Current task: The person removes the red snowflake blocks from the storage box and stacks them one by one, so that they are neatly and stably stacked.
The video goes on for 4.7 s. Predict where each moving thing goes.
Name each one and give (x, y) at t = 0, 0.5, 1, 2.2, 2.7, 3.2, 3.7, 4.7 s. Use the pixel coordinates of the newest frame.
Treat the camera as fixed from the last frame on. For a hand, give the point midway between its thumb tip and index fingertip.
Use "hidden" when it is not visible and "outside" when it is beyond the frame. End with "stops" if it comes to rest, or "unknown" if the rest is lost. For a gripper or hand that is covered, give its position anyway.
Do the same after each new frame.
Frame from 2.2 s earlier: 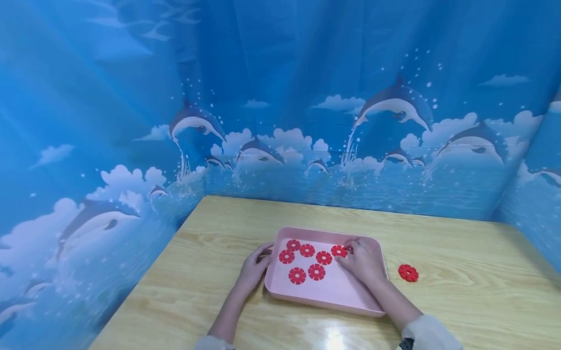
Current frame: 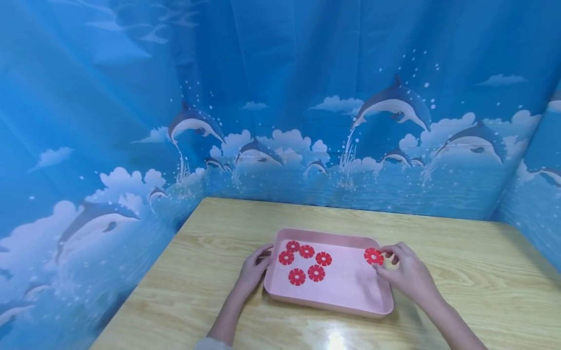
red snowflake block: (373, 257) (396, 258) (409, 262) (409, 271) stops
right hand: (377, 260) (399, 262) (411, 266) (412, 274) stops

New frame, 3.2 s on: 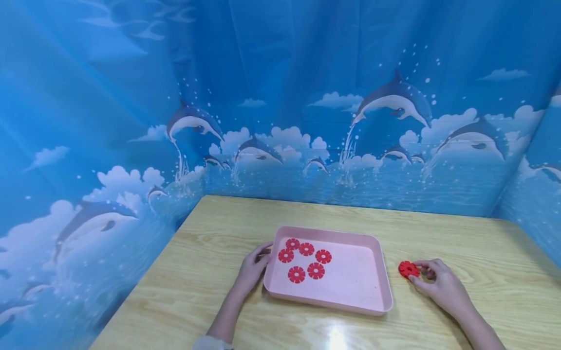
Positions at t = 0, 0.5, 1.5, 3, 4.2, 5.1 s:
right hand: (412, 271) (412, 272) (411, 271) (415, 259) (320, 264) (315, 272)

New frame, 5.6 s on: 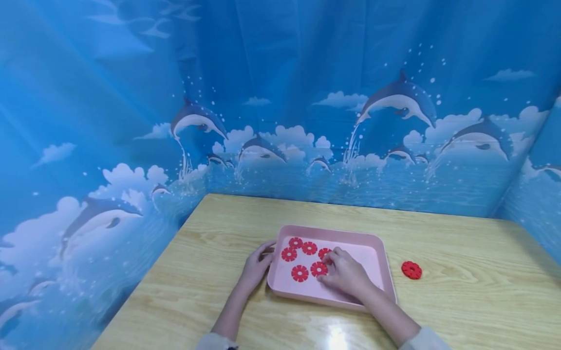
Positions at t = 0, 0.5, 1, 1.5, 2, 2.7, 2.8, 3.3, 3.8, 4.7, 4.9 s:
red snowflake block: (319, 269) (320, 268) (325, 264) (342, 261) (373, 257) (405, 259) (407, 259) (414, 264) (414, 267) stops
right hand: (320, 272) (320, 271) (326, 268) (344, 264) (376, 260) (407, 263) (409, 264) (418, 267) (416, 270) stops

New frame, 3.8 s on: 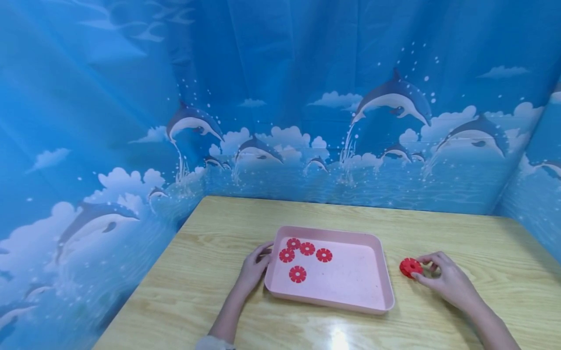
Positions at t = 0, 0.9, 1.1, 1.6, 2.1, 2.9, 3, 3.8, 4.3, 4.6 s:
right hand: (414, 269) (412, 268) (412, 268) (412, 269) (412, 267) (397, 253) (390, 253) (322, 264) (301, 273) (301, 276)

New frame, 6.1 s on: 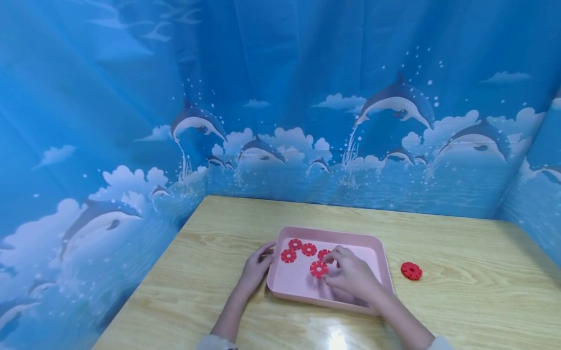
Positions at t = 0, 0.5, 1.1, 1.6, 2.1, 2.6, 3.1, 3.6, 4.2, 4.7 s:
red snowflake block: (319, 269) (344, 265) (376, 261) (397, 259) (406, 258) (414, 263) (414, 266) stops
right hand: (323, 272) (349, 269) (381, 264) (402, 261) (412, 262) (419, 265) (419, 269) stops

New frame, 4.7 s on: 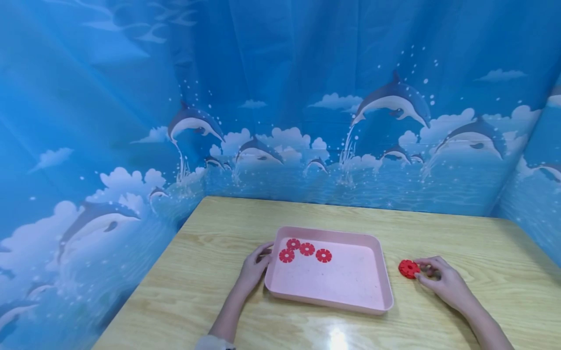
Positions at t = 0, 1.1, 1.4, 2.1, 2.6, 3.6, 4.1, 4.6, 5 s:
red snowflake block: (323, 256) (323, 256) (323, 256) (323, 256) (323, 256) (324, 255) (325, 255) (333, 252) (347, 252)
right hand: (415, 268) (414, 267) (416, 265) (392, 248) (340, 248) (324, 257) (324, 257) (334, 254) (348, 254)

